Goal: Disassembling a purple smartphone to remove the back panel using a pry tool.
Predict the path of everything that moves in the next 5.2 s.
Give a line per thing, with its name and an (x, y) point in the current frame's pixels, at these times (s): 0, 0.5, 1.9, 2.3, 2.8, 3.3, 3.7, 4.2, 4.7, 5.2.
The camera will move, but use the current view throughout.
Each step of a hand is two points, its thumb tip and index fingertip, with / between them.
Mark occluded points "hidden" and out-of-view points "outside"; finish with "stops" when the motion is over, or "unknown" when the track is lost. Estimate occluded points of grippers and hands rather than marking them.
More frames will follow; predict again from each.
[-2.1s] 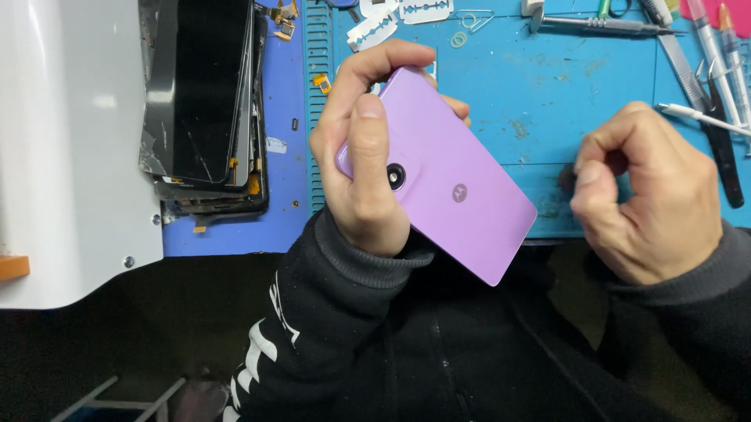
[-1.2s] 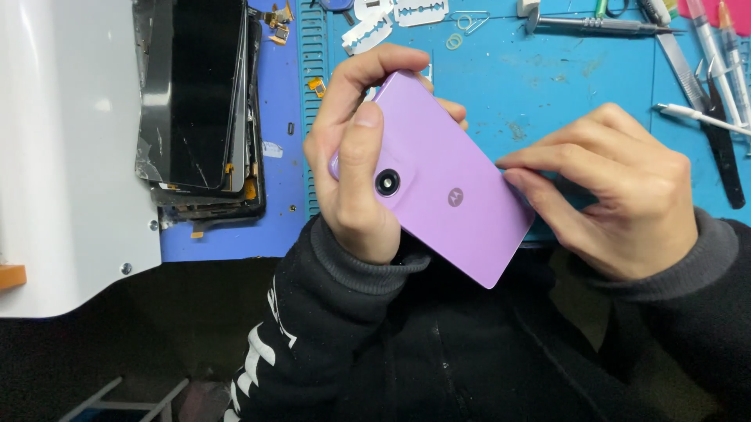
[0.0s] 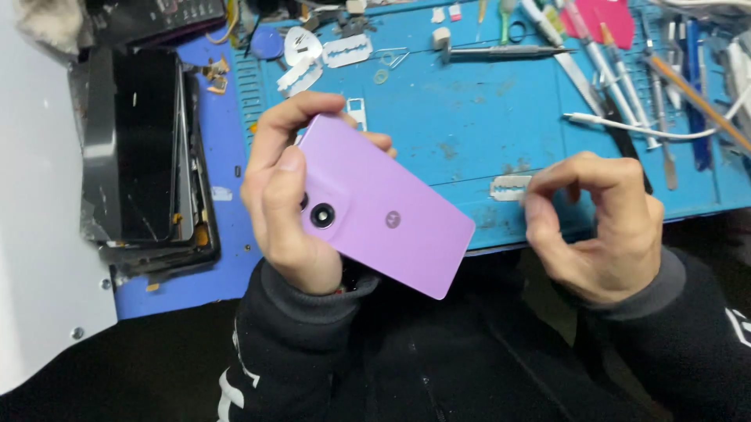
purple smartphone: (375, 206) (391, 216) (384, 236) (385, 236) (386, 231) (374, 217) (375, 204) (376, 196) stops
metal pry tool: (658, 108) (658, 108) (658, 108) outside outside (644, 170) (621, 175) (589, 186) (569, 192) (601, 179)
left hand: (293, 157)/(334, 110) (306, 164)/(335, 113) (308, 179)/(349, 119) (301, 179)/(349, 118) (302, 173)/(350, 113) (266, 162)/(325, 107) (249, 153)/(333, 110) (236, 148)/(332, 111) (244, 158)/(332, 123) (244, 156)/(333, 121)
right hand: (535, 191)/(560, 176) outside (679, 114)/(705, 110) outside/(749, 74) (616, 152)/(652, 138) (532, 162)/(558, 150) (540, 154)/(563, 140) (520, 176)/(550, 164) (509, 185)/(541, 167) (570, 169)/(584, 169)

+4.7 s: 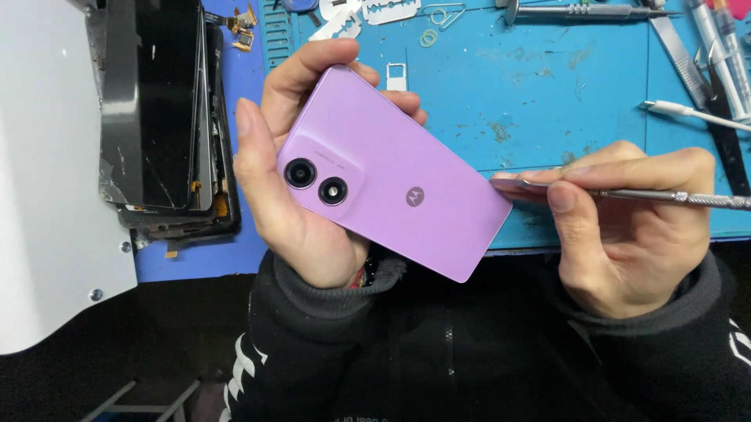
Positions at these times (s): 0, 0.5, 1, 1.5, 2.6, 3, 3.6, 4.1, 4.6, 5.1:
purple smartphone: (393, 176) (394, 174) (394, 176) (392, 177) (398, 181) (399, 180) (393, 200) stops
metal pry tool: (661, 196) (711, 181) (658, 208) (650, 211) (698, 132) (691, 130) (710, 169) outside (700, 157) outside
left hand: (237, 123)/(348, 86) (238, 120)/(349, 83) (241, 122)/(348, 86) (236, 123)/(344, 85) (235, 104)/(346, 64) (234, 105)/(344, 61) (237, 111)/(339, 55) (239, 110)/(341, 54) (243, 108)/(345, 56) (242, 105)/(345, 54)
right hand: (558, 177)/(603, 157) (639, 162)/(657, 163) (559, 184)/(609, 172) (553, 187)/(598, 183) (599, 162)/(625, 116) (588, 165)/(613, 123) (680, 159)/(692, 83) outside (617, 130)/(620, 118) (616, 124)/(639, 101)

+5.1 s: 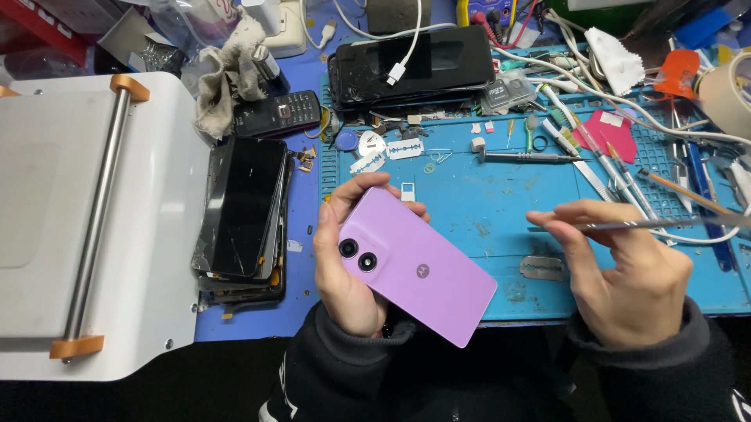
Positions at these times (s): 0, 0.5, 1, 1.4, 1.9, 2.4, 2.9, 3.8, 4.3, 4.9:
metal pry tool: (645, 224) (607, 251) (589, 253) (585, 274) (583, 276) (586, 280) (585, 273) (585, 277) (584, 273) (576, 272)
right hand: (553, 224)/(563, 209) (548, 237)/(565, 230) (534, 242)/(554, 237) (513, 257)/(540, 255) (511, 258)/(541, 258) (510, 261)/(541, 262) (511, 263)/(541, 259) (510, 263)/(539, 256) (510, 261)/(537, 255) (498, 257)/(529, 247)

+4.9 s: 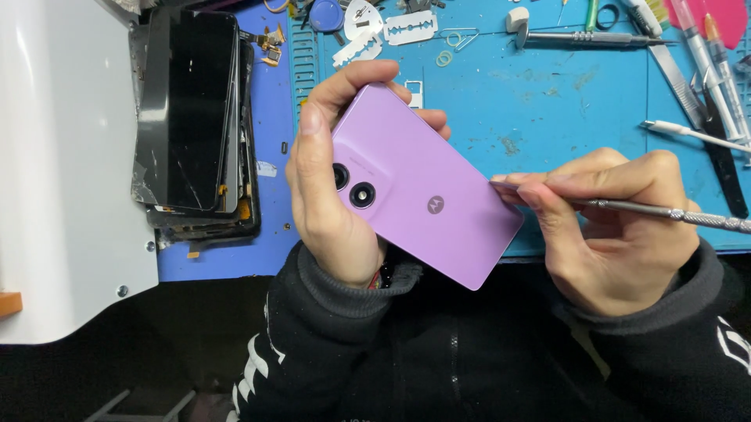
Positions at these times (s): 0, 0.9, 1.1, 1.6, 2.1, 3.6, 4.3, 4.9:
purple smartphone: (418, 188) (415, 193) (417, 193) (419, 200) (468, 192) (450, 203) (451, 207) (457, 210)
metal pry tool: (648, 210) (646, 143) (640, 138) (664, 114) outside (675, 217) (677, 221) (655, 126)
left hand: (300, 114)/(384, 84) (317, 110)/(382, 94) (320, 109)/(382, 92) (320, 97)/(378, 75) (373, 149)/(392, 78) (484, 258)/(468, 153) (480, 254)/(467, 161) (481, 256)/(473, 164)
right hand: (533, 187)/(582, 175) (544, 169)/(575, 157) (550, 172)/(576, 157) (548, 175)/(561, 165) (601, 145)/(628, 128) (569, 181)/(582, 167) (571, 188)/(577, 194) (564, 155)/(592, 134)

